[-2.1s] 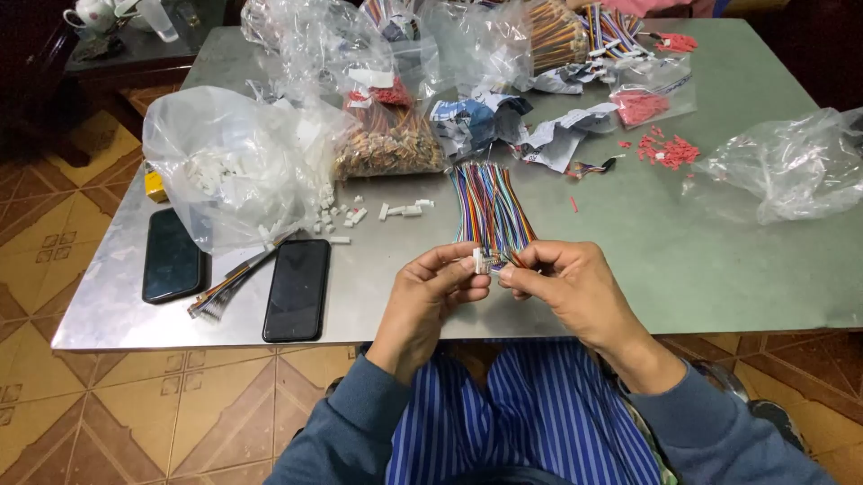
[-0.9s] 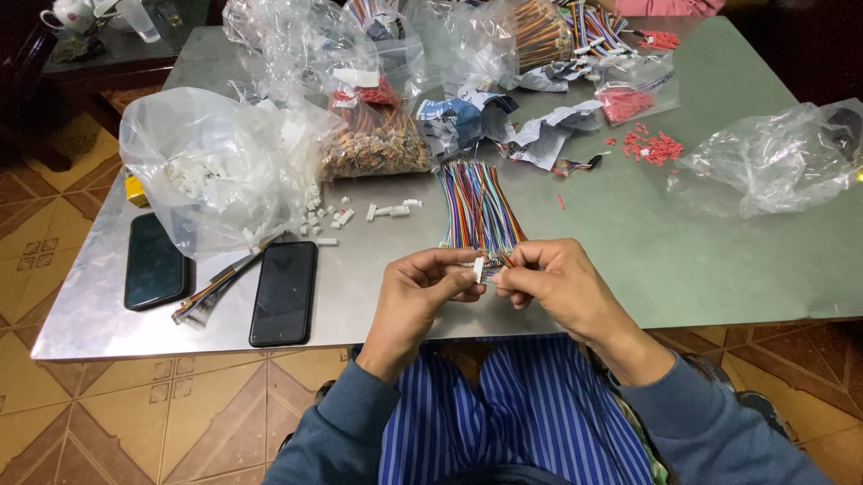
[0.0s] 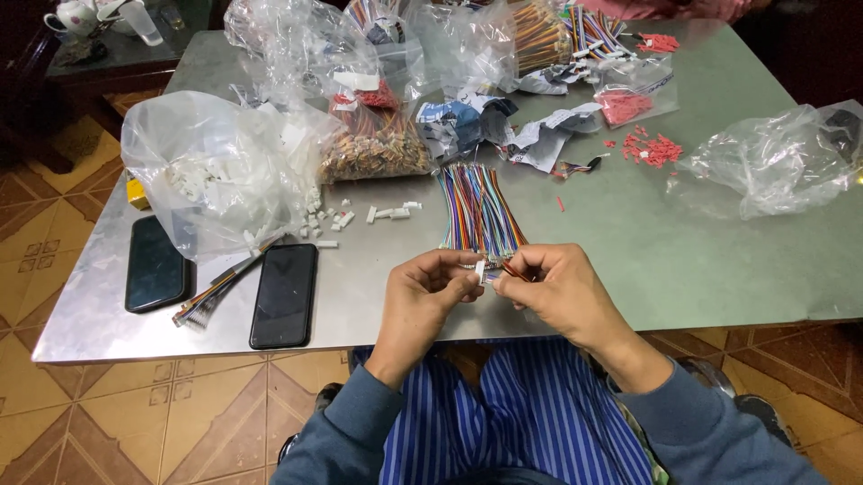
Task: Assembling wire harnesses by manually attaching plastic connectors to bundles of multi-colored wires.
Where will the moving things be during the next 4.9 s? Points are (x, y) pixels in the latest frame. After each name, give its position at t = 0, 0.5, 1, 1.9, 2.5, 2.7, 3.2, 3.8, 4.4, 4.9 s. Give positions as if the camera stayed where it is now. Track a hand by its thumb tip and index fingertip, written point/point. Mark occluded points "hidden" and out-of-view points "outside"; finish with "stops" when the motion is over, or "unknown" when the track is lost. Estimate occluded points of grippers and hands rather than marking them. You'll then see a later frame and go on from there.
rainbow ribbon cable: (503, 272) (499, 271) (493, 271) (493, 272) (490, 273) (490, 271) (537, 261) (495, 236) (525, 252) (510, 305)
white plastic connector: (480, 271) (479, 270) (478, 271) (479, 268) (479, 264) (479, 263) (530, 196) (486, 161) (526, 180) (470, 242)
left hand: (479, 278)/(480, 258) (475, 277)/(476, 256) (475, 278)/(475, 258) (473, 263)/(481, 276) (478, 263)/(486, 273) (479, 263)/(486, 275) (534, 308)/(529, 285) (506, 298)/(503, 298) (523, 324)/(516, 324) (498, 278)/(452, 213)
right hand: (498, 285)/(508, 294) (487, 280)/(507, 291) (487, 281)/(496, 286) (490, 279)/(490, 283) (482, 278)/(480, 285) (484, 278)/(481, 285) (529, 214)/(526, 220) (497, 285)/(500, 281) (527, 223)/(532, 224) (491, 268)/(498, 272)

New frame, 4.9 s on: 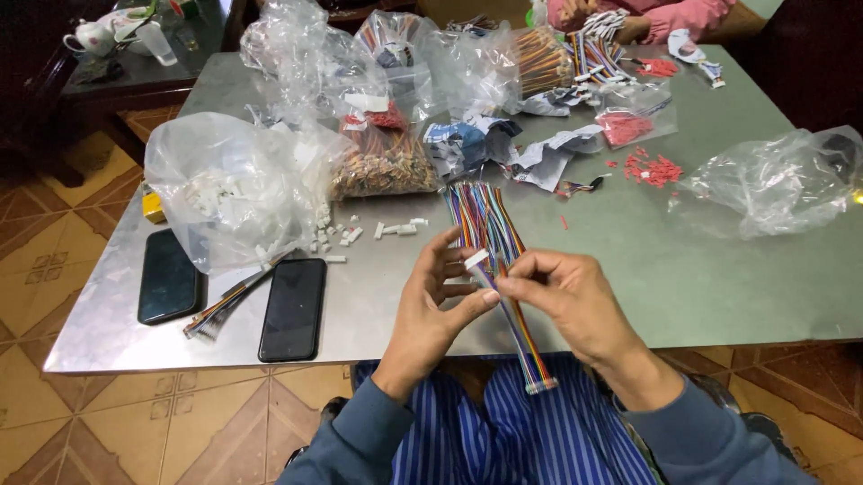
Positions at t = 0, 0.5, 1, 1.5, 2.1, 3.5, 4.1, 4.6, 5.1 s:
rainbow ribbon cable: (515, 321) (510, 346) (537, 337) (515, 323) (543, 336) (529, 333) (531, 328) (503, 303) (495, 302)
white plastic connector: (476, 259) (459, 296) hidden hidden (480, 287) (486, 287) (487, 287) (487, 285) (483, 281)
left hand: (504, 294)/(458, 230) (496, 294)/(484, 287) (496, 291)/(487, 291) (491, 284)/(489, 286) (476, 284)/(481, 274) (488, 296)/(487, 279) (490, 295)/(488, 279) (490, 294)/(489, 277) (484, 290)/(484, 275)
right hand: (496, 284)/(503, 288) (488, 312)/(495, 313) (494, 307)/(500, 309) (493, 291)/(491, 296) (501, 289)/(499, 290) (506, 289)/(502, 301) (508, 290)/(500, 299) (509, 287)/(499, 293) (498, 289)/(491, 293)

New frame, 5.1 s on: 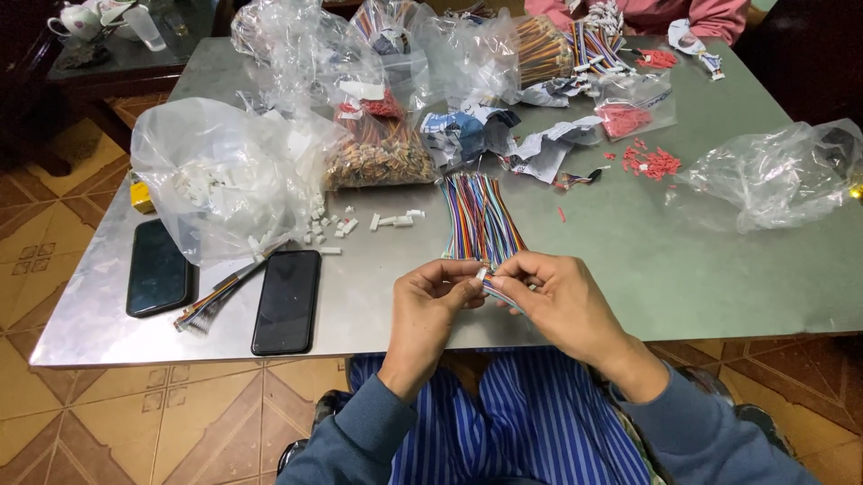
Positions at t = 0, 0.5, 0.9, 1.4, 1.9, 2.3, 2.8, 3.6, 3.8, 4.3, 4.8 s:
rainbow ribbon cable: (507, 295) (505, 295) (514, 307) (530, 324) (523, 330) (516, 328) (602, 245) (611, 250) stops
rainbow ribbon cable: hidden hidden hidden hidden hidden hidden hidden (518, 216) (518, 220) (489, 227) (494, 242)
white plastic connector: (481, 273) (483, 272) (486, 275) (479, 273) (474, 272) (472, 272) (566, 192) (573, 201) stops
left hand: (482, 282)/(482, 267) (482, 272)/(489, 275) (480, 271)/(488, 285) (475, 265)/(481, 285) (471, 265)/(476, 289) (469, 264)/(474, 289) (451, 252)/(454, 249) (468, 266)/(469, 260) (501, 281)/(489, 264) (490, 285)/(475, 256) (486, 285)/(465, 248)
right hand: (496, 281)/(489, 286) (493, 278)/(482, 284) (497, 283)/(488, 289) (496, 291)/(492, 294) (486, 299)/(488, 301) (484, 300)/(488, 306) (586, 226)/(589, 229) (529, 234)/(525, 231) (515, 248)/(517, 255) (490, 259)/(487, 271) (486, 276)/(490, 276)

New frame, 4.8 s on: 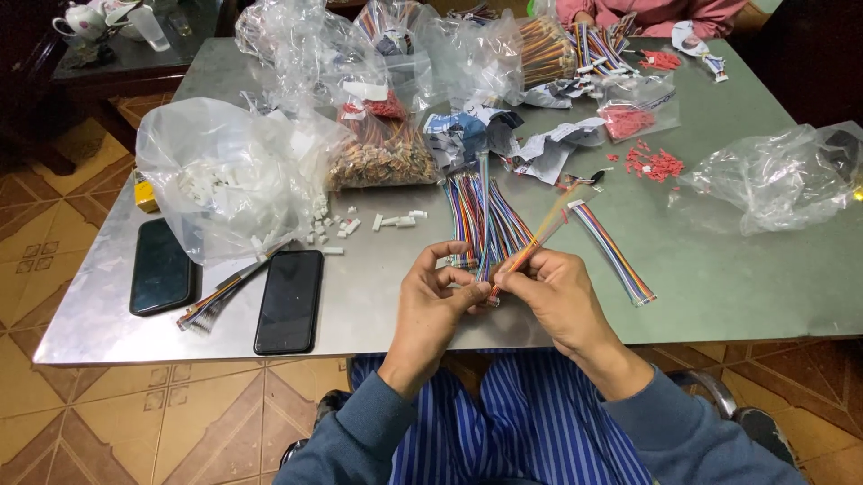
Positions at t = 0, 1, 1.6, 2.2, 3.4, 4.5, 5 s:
rainbow ribbon cable: (496, 242) (522, 246) (527, 257) (539, 272) (523, 315) (534, 304) (533, 302)
white plastic connector: hidden hidden (405, 219) (405, 219) (405, 219) (394, 226) (461, 267)
left hand: (488, 286)/(467, 249) (502, 310)/(487, 252) (506, 312)/(491, 252) (515, 334)/(514, 292) (480, 262)/(475, 272) (404, 233)/(404, 224) (463, 270)/(464, 258)
right hand: (488, 276)/(492, 277) (491, 294)/(496, 296) (502, 271)/(509, 272) (520, 229)/(530, 235) (485, 296)/(496, 293) (495, 275)/(497, 274) (486, 273)/(489, 276)

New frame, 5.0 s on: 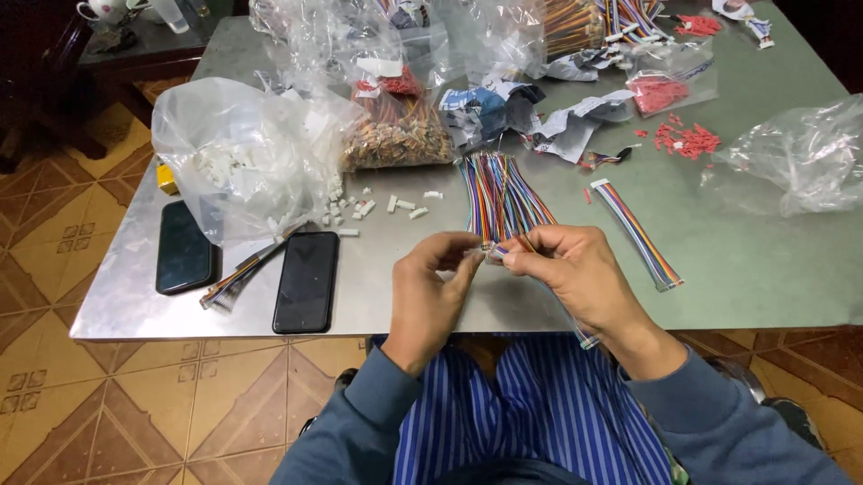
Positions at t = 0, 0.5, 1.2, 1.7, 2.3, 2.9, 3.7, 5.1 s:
rainbow ribbon cable: (553, 290) (528, 256) (527, 261) (525, 262) (520, 262) (517, 266) (515, 262) (529, 254)
white plastic connector: (477, 252) (481, 245) (493, 253) (497, 256) (496, 260) (496, 260) (499, 250) (521, 181)
left hand: (480, 255)/(481, 243) (481, 245)/(490, 226) (486, 249)/(495, 234) (491, 252)/(498, 235) (494, 265)/(501, 244) (495, 266)/(501, 246) (494, 251)/(501, 265) (538, 320)/(528, 328)
right hand: (504, 259)/(507, 262) (510, 268)/(508, 267) (509, 270)/(509, 274) (515, 270)/(523, 284) (505, 269)/(509, 278) (511, 272)/(504, 279) (500, 265)/(500, 279) (528, 236)/(533, 238)

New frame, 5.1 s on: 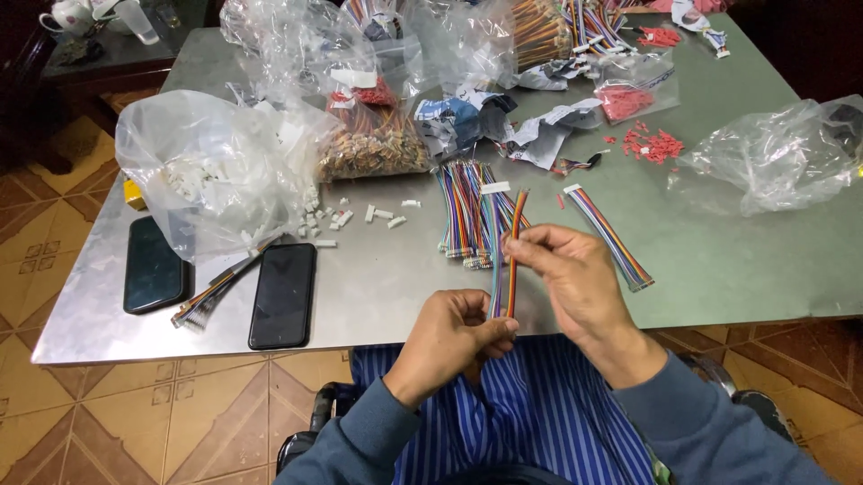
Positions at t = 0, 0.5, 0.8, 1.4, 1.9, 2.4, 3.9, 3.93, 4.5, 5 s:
rainbow ribbon cable: (506, 259) (525, 309) (524, 339) (529, 307) (532, 310) (524, 308) (504, 288) (504, 288) (497, 282) (496, 283)
white plastic connector: (495, 187) (484, 244) (477, 253) (464, 271) (470, 269) stops
left hand: (517, 323)/(508, 332) (496, 278)/(453, 230) (483, 276)/(477, 270) (477, 272)/(476, 261) (467, 268)/(468, 255) (461, 263)/(465, 250) (478, 275)/(474, 256) (477, 274)/(474, 256) (474, 274)/(473, 255) (471, 271)/(470, 253)
right hand: (505, 241)/(509, 242) (498, 258)/(504, 259) (483, 298)/(491, 298) (492, 262)/(490, 259) (496, 269)/(494, 267) (484, 269)/(482, 272) (496, 271)/(488, 281) (497, 270)/(488, 279) (499, 266)/(489, 273) (495, 270)/(483, 272)

